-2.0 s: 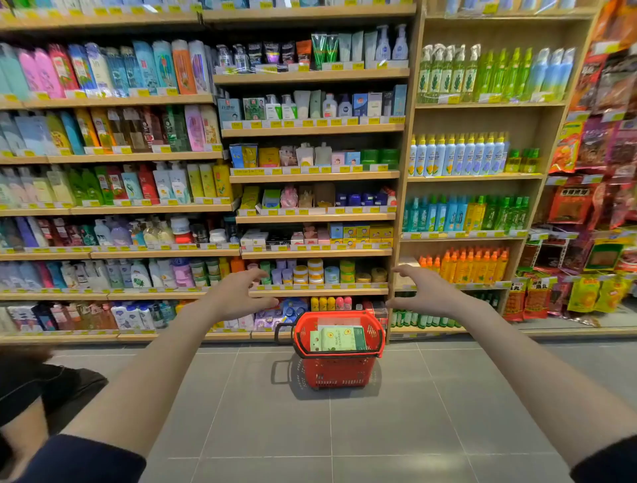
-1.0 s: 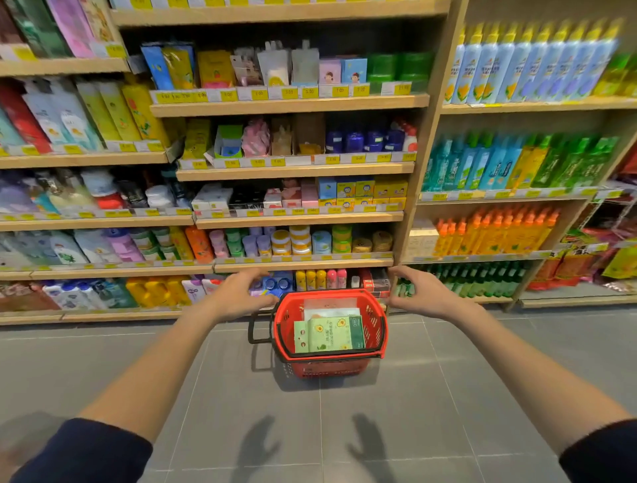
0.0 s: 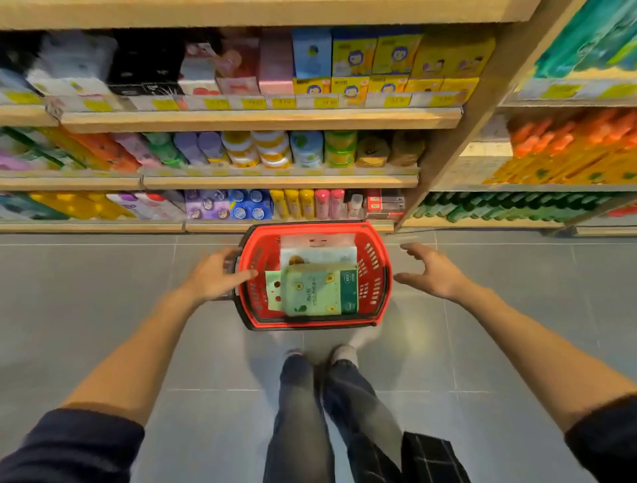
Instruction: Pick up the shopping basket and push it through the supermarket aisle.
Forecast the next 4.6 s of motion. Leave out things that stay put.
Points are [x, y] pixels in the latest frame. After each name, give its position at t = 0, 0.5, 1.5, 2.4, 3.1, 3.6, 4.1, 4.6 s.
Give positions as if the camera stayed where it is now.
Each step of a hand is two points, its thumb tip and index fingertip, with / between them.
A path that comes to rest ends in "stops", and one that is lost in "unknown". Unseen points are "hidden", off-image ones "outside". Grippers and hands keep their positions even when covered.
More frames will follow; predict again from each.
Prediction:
red shopping basket: [314, 276] [314, 276] [314, 281] [162, 196] outside outside outside outside
left hand: [261, 276]/[246, 252] [261, 271]/[248, 253] [259, 282]/[247, 250] outside outside outside unknown
right hand: [393, 275]/[400, 245] [370, 265]/[383, 250] [369, 275]/[373, 246] [301, 126]/[297, 43] outside outside outside outside

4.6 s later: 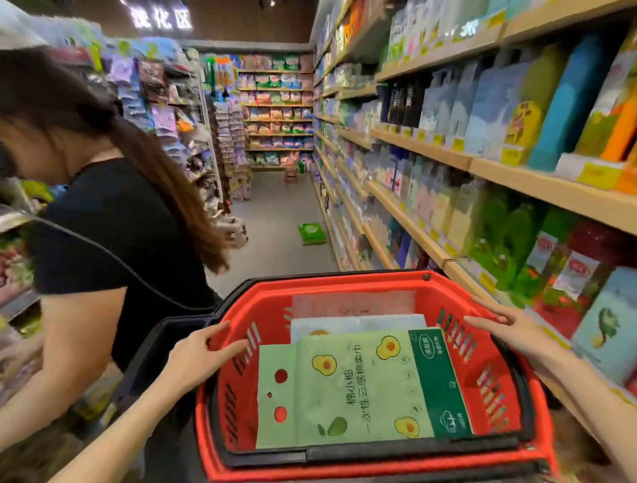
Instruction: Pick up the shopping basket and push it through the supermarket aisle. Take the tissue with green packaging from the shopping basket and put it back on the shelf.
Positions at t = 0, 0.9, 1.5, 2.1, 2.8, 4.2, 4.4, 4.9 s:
red shopping basket: [366, 376] [327, 262] [301, 225] [276, 194] [276, 179] [300, 198] [304, 208] [310, 232]
left hand: [249, 341]/[231, 321] [264, 238]/[251, 233] [258, 204]/[247, 204] [244, 176]/[234, 177] [251, 169]/[246, 164] [296, 185]/[306, 185] [302, 196]/[312, 196] [308, 220]/[318, 218]
right hand: [464, 319]/[464, 293] [380, 226]/[386, 220] [342, 202]/[344, 194] [310, 181]/[312, 174] [304, 172]/[309, 165] [304, 194]/[316, 199] [306, 204]/[317, 210] [312, 234]/[322, 234]

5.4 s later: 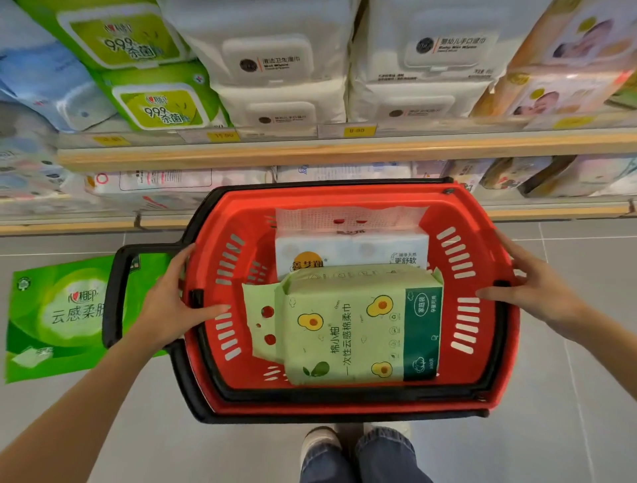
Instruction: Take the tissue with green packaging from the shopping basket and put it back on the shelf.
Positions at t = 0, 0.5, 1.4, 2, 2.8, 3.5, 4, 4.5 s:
green avocado-print tissue pack: [353, 329] [353, 329] [355, 330] [364, 327] [359, 293] [346, 183] hidden hidden
left hand: [230, 309]/[198, 245] [230, 319]/[193, 253] [311, 373]/[269, 318] [334, 363]/[284, 298] [353, 355]/[319, 268] [308, 317]/[244, 136] unknown
right hand: [474, 290]/[485, 229] [475, 317]/[478, 239] [377, 339]/[324, 275] [374, 334]/[341, 268] [375, 365]/[395, 283] [384, 315]/[450, 141] unknown

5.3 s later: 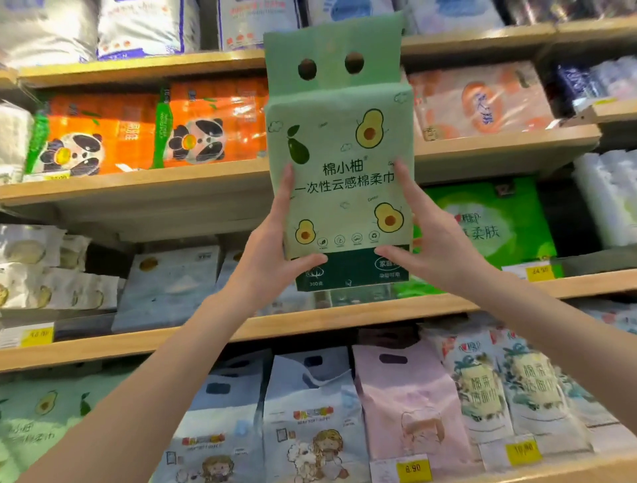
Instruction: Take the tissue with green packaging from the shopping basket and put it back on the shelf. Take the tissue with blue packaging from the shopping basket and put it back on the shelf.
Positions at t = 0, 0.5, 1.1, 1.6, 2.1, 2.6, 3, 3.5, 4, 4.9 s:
green avocado-print tissue pack: [343, 169] [364, 192] [356, 225] [358, 241] [356, 247] stops
left hand: [326, 258]/[290, 161] [349, 252]/[333, 187] [346, 267]/[325, 212] [345, 282]/[334, 225] [343, 284]/[333, 229] [341, 271]/[328, 234] [323, 281]/[317, 257] [300, 389]/[296, 364] outside unknown
right hand: [378, 247]/[395, 156] [385, 246]/[400, 181] [378, 261]/[383, 199] [378, 276]/[379, 219] [382, 277]/[377, 223] [383, 268]/[382, 232] [392, 272]/[395, 260] [440, 383]/[436, 355] outside unknown

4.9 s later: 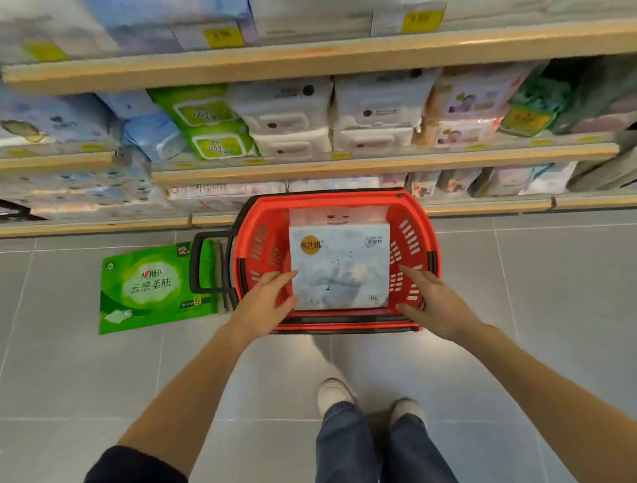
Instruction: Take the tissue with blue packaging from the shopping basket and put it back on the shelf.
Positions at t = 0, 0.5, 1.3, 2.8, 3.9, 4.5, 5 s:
left hand: [295, 296]/[295, 270] [306, 285]/[296, 254] [316, 287]/[293, 237] unknown
right hand: [397, 303]/[402, 264] [373, 291]/[381, 250] [368, 284]/[373, 234] unknown

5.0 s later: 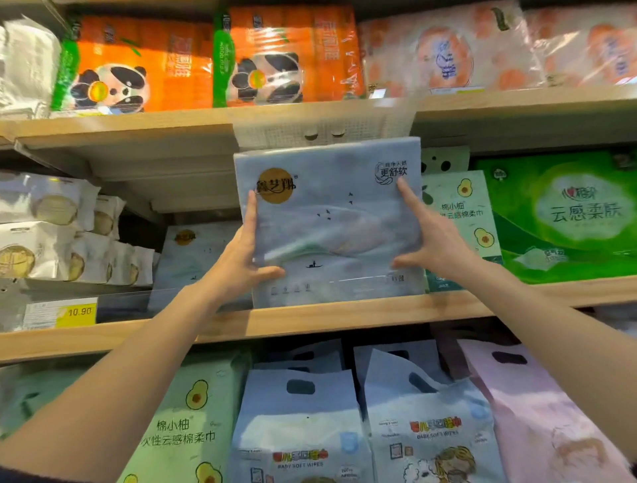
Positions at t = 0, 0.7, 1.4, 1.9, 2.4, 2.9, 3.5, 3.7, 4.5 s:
light blue tissue pack: [333, 221] [332, 237] [332, 238] [334, 235] [334, 234] [334, 240] [334, 238] [333, 238] [340, 235]
left hand: [289, 268]/[252, 187] [286, 271]/[268, 204] [290, 270]/[272, 204] [288, 276]/[268, 206] [288, 276]/[269, 203] [287, 277]/[274, 214] [285, 275]/[268, 213] [282, 273]/[264, 209] [291, 349]/[271, 287]
right hand: [387, 265]/[398, 175] [379, 265]/[382, 194] [381, 266]/[384, 199] [384, 269]/[386, 198] [378, 265]/[381, 194] [377, 266]/[379, 205] [381, 267]/[383, 210] [383, 261]/[385, 207] [450, 346]/[432, 269]

